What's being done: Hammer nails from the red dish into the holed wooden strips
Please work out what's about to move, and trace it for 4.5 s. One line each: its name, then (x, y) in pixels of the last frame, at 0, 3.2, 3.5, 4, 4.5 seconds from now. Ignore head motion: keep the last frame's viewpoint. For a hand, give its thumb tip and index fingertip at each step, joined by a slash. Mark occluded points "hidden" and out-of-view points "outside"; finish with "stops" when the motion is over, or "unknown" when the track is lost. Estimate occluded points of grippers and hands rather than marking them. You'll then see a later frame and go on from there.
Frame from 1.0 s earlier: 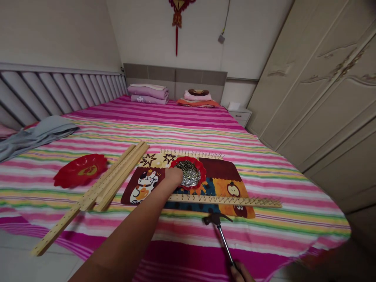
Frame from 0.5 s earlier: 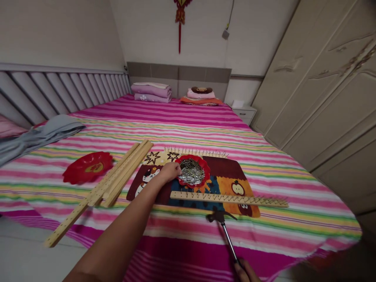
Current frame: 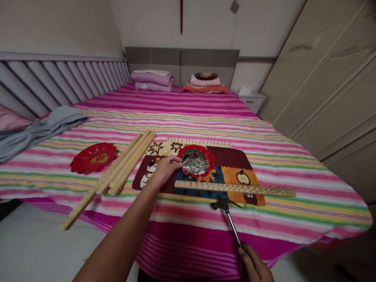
left hand: (183, 166)/(181, 164) (180, 175)/(178, 175) (174, 172)/(175, 174) (180, 178)/(177, 177) (179, 180)/(179, 181)
right hand: (240, 250)/(236, 242) (237, 248)/(232, 242) (235, 248)/(230, 243) stops

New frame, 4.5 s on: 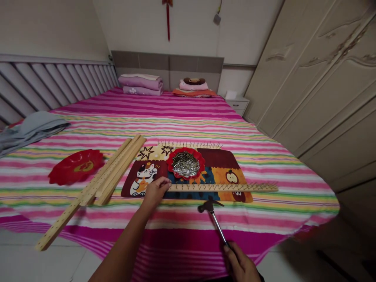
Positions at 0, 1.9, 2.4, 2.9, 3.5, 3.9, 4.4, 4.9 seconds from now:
claw hammer: (219, 229) hidden hidden (225, 230) (226, 232) stops
metal nail: hidden hidden hidden (173, 171) (169, 185) (170, 186) (172, 186) hidden
left hand: (171, 184)/(170, 185) (176, 174)/(178, 175) (179, 171)/(180, 173) (169, 173)/(172, 170) (171, 185)/(170, 184) (169, 187)/(171, 187) (171, 186)/(172, 190) (167, 193)/(168, 193)

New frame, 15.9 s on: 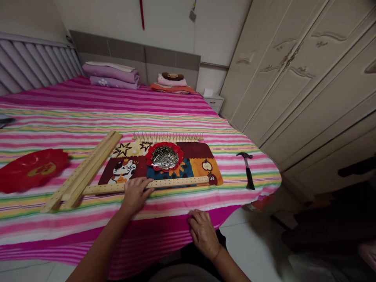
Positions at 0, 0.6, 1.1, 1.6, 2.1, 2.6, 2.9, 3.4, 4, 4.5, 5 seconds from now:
claw hammer: (248, 169) (248, 169) (248, 169) (248, 169) (248, 170) (238, 186) (235, 188) stops
holed wooden strip: (149, 185) (147, 185) (145, 186) (146, 184) (148, 184) (159, 180) stops
metal nail: hidden hidden hidden hidden hidden hidden hidden (163, 157) (184, 164) (200, 170) (200, 174)
left hand: (151, 187)/(153, 180) (151, 187)/(153, 181) (151, 188)/(153, 181) (150, 187)/(151, 181) (145, 187)/(147, 181) (159, 169)/(159, 168) (163, 164)/(165, 163) (166, 157)/(163, 159) (187, 167)/(182, 163) (204, 170)/(198, 171) (199, 174)/(200, 174)
right hand: (193, 226)/(186, 222) (206, 197)/(200, 191) (204, 184)/(200, 177) (224, 174)/(224, 169) (245, 171)/(247, 172) (235, 182)/(233, 186) (231, 187)/(229, 191) stops

